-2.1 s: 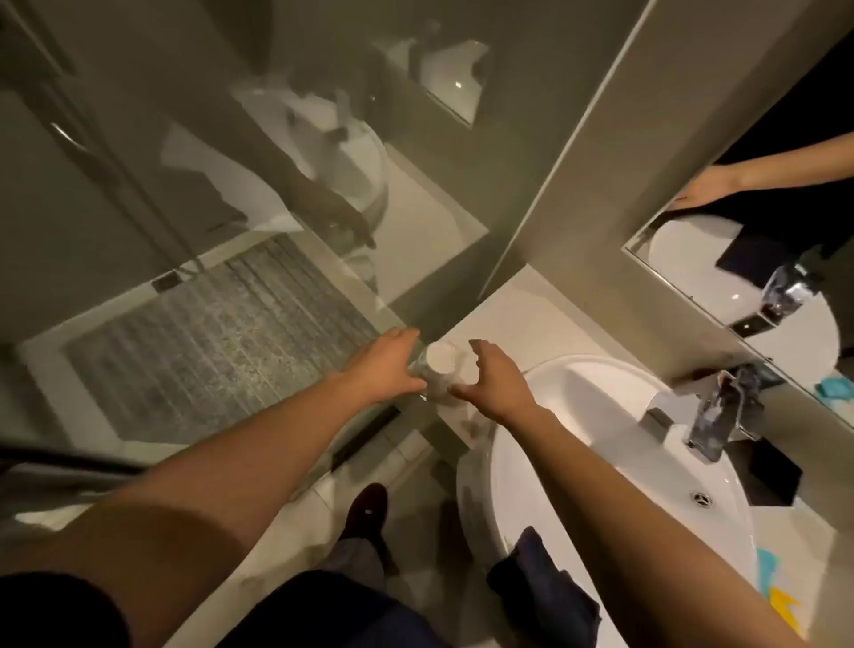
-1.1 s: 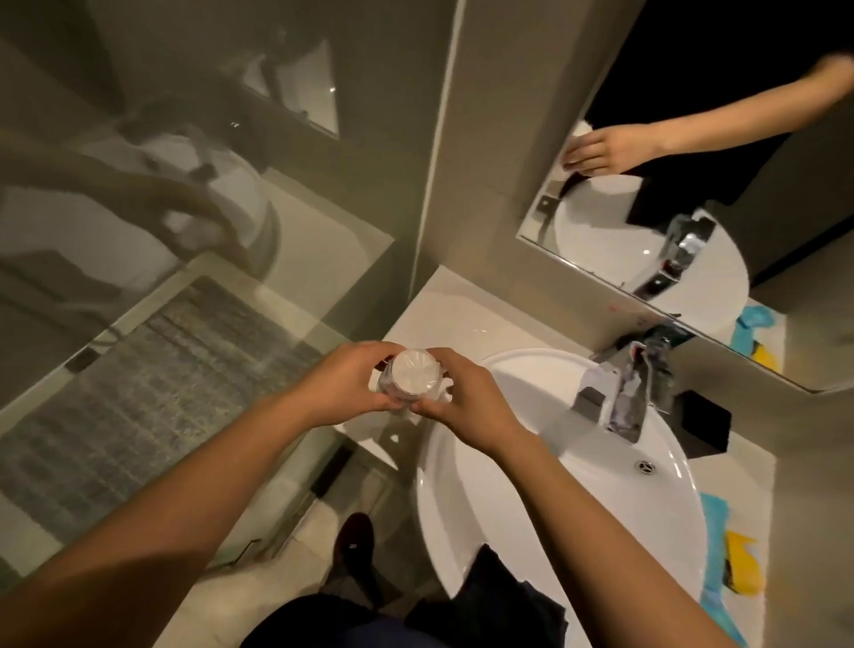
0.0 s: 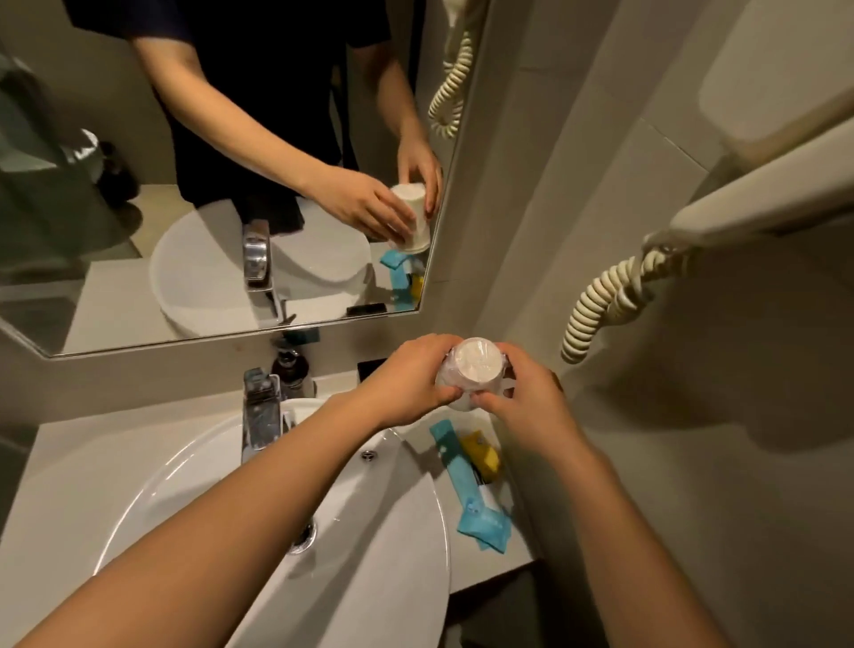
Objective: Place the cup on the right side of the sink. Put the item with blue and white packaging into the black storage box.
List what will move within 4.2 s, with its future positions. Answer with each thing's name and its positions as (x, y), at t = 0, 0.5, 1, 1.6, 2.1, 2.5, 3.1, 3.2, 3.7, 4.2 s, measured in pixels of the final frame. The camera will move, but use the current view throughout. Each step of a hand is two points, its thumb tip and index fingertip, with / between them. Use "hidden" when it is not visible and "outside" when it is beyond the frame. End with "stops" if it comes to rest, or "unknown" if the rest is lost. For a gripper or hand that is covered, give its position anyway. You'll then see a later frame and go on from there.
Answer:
plastic-wrapped white cup: (474, 370) (464, 351) (456, 362) (454, 361) (446, 371) stops
long blue packet: (456, 465) (456, 465) (456, 465) (456, 465) (456, 465) (454, 466) (443, 473) (442, 459) (421, 324) (373, 353)
left hand: (461, 392)/(467, 350) (454, 368)/(449, 343) (448, 377)/(444, 352) (441, 370)/(431, 345) (361, 439)/(337, 423) (356, 433)/(314, 413) stops
right hand: (468, 396)/(480, 350) (463, 372)/(467, 343) (457, 380)/(463, 357) (467, 390)/(477, 373) (457, 456)/(463, 455) (449, 477)/(467, 472) (450, 470)/(456, 473) (451, 460)/(457, 463) (424, 334)/(422, 335) (380, 352)/(379, 357)

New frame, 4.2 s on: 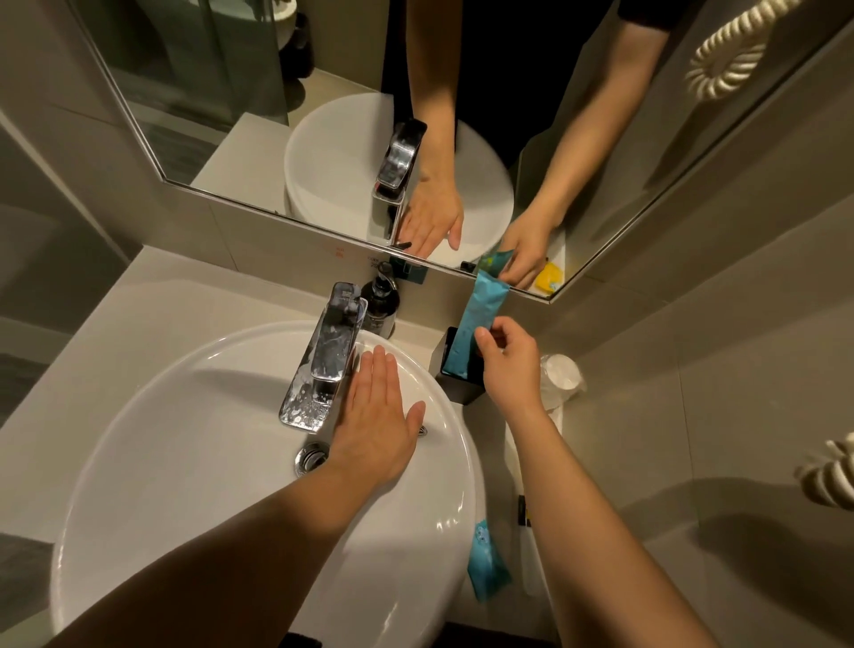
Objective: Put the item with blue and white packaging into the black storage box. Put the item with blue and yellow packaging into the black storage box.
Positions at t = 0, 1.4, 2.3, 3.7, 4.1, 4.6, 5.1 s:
long white packet with black logo: (524, 512) (524, 512) (517, 507) (496, 334) (504, 332) stops
small blue sachet: (486, 562) (486, 562) (486, 562) (486, 562) (486, 562) (470, 573) (473, 564)
right hand: (482, 327)/(478, 332) (525, 500)/(547, 493) (519, 502)/(516, 507) (502, 335)/(501, 339) (526, 393)/(526, 394) (470, 547)/(490, 547) (495, 534)/(502, 549)

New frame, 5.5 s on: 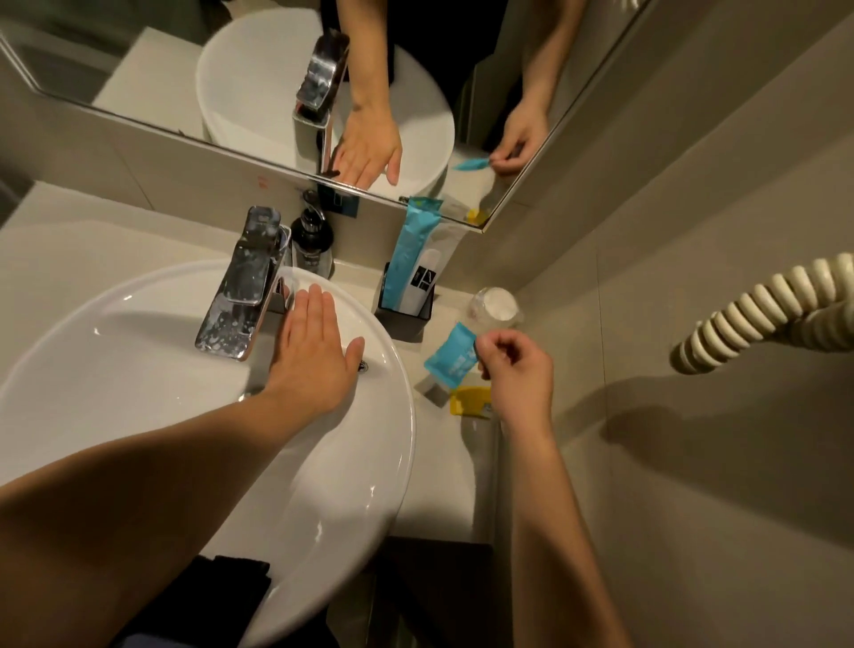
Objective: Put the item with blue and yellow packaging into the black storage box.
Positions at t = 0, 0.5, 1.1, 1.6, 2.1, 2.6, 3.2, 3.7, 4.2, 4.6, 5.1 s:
small blue sachet: (452, 355) (400, 286) (395, 292) stops
small yellow sachet: (471, 401) (471, 401) (471, 401) (471, 401) (463, 400) (461, 372) (414, 271) (406, 296) (403, 303) stops
left hand: (358, 336)/(320, 292) (358, 334)/(321, 289) (357, 335)/(321, 290) (358, 333)/(321, 290) (357, 336)/(320, 291) (357, 335)/(320, 291) (357, 334)/(320, 290) (358, 333)/(321, 289) (357, 335)/(321, 291) (357, 334)/(322, 295) (186, 504)/(167, 522)
right hand: (483, 343)/(479, 347) (417, 276)/(415, 285) (412, 277)/(410, 285) (472, 325)/(468, 337) (457, 399)/(474, 384) (473, 361)/(473, 375) (438, 262)/(431, 269) (428, 290)/(421, 297) (427, 292)/(424, 296) (421, 317)/(416, 332) (232, 534)/(254, 537)

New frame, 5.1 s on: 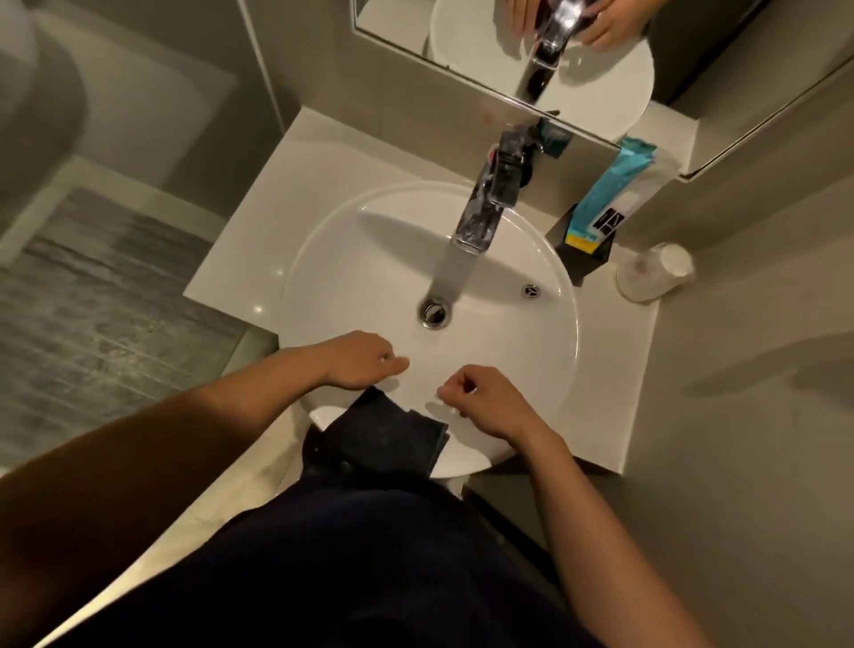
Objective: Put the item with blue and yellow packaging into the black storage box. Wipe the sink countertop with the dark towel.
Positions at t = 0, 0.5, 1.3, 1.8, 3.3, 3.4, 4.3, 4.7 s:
dark towel: (380, 438) (402, 438) (340, 287) (298, 172) (334, 160) (330, 166) (248, 290) (217, 355)
left hand: (407, 361)/(384, 374) (382, 412)/(372, 386) (255, 241)/(270, 247) (209, 67)/(220, 81) (337, 162)/(348, 144) (333, 166)/(343, 150) (231, 294)/(249, 281) (171, 309)/(179, 333)
right hand: (438, 389)/(449, 398) (409, 433)/(433, 439) (376, 258)/(371, 278) (323, 111)/(327, 129) (377, 183)/(433, 176) (377, 182)/(433, 177) (372, 189)/(431, 179) (370, 190)/(429, 179)

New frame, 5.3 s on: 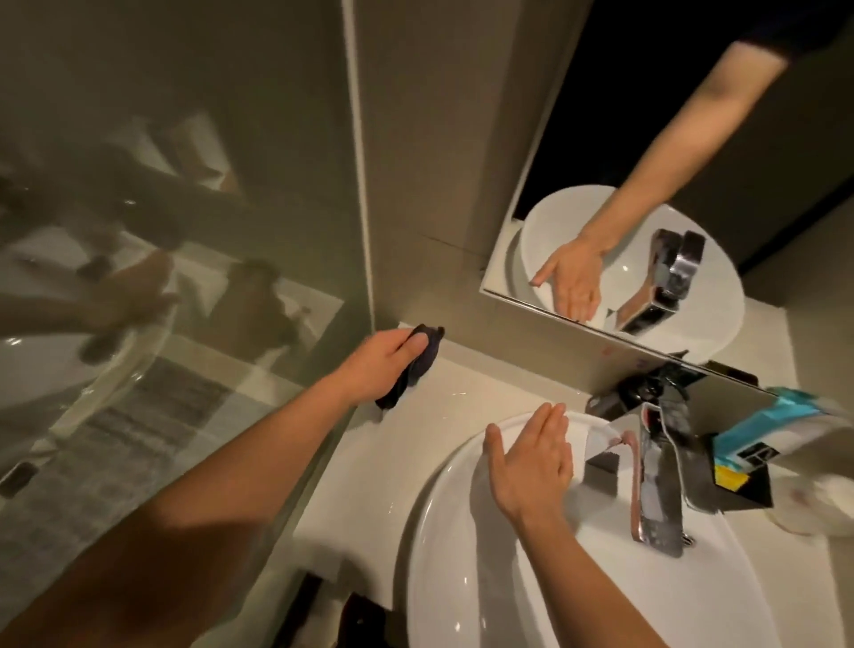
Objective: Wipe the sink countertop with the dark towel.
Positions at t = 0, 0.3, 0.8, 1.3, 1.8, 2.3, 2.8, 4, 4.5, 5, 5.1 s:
dark towel: (412, 363) (466, 362) (440, 386) (395, 457) (355, 558) outside (396, 469) (461, 405) (388, 478) (358, 583) (359, 598)
left hand: (424, 336)/(416, 363) (483, 380)/(487, 371) (456, 409)/(462, 396) (411, 484)/(421, 463) (381, 588)/(389, 554) (356, 622)/outside (400, 419)/(426, 455) (482, 426)/(484, 423) (415, 502)/(423, 483) (395, 607)/(401, 570) (395, 620)/(397, 590)

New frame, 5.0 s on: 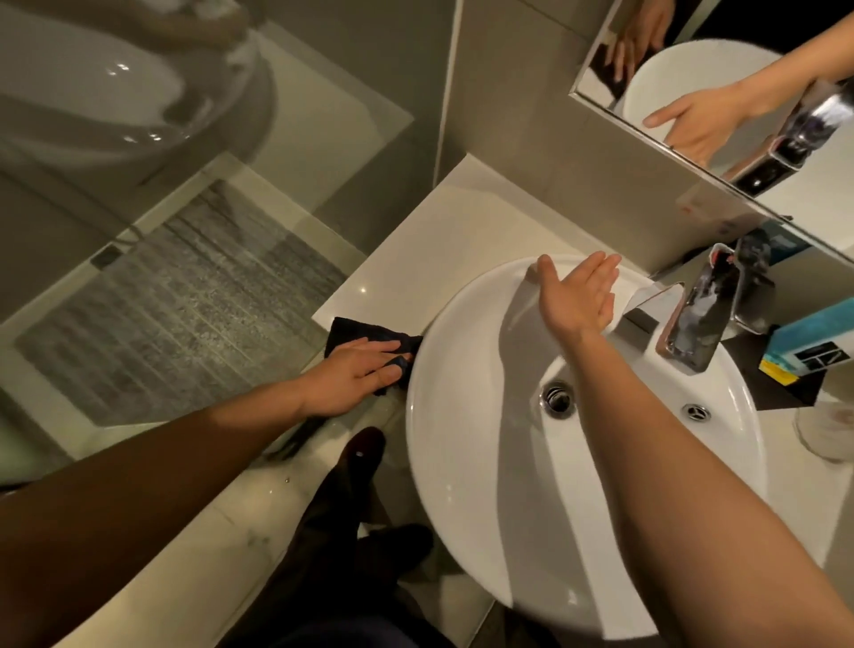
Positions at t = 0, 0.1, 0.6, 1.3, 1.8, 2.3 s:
dark towel: (372, 349) (371, 362) (383, 430) (539, 590) (500, 577) (488, 580)
left hand: (401, 371)/(412, 359) (399, 383)/(404, 373) (319, 359)/(393, 375) (521, 553)/(543, 522) (480, 521)/(456, 522) (467, 499)/(477, 451)
right hand: (546, 259)/(603, 256) (546, 264)/(595, 260) (441, 395)/(392, 416) (633, 622)/(616, 614) (561, 606)/(582, 571) (543, 611)/(571, 586)

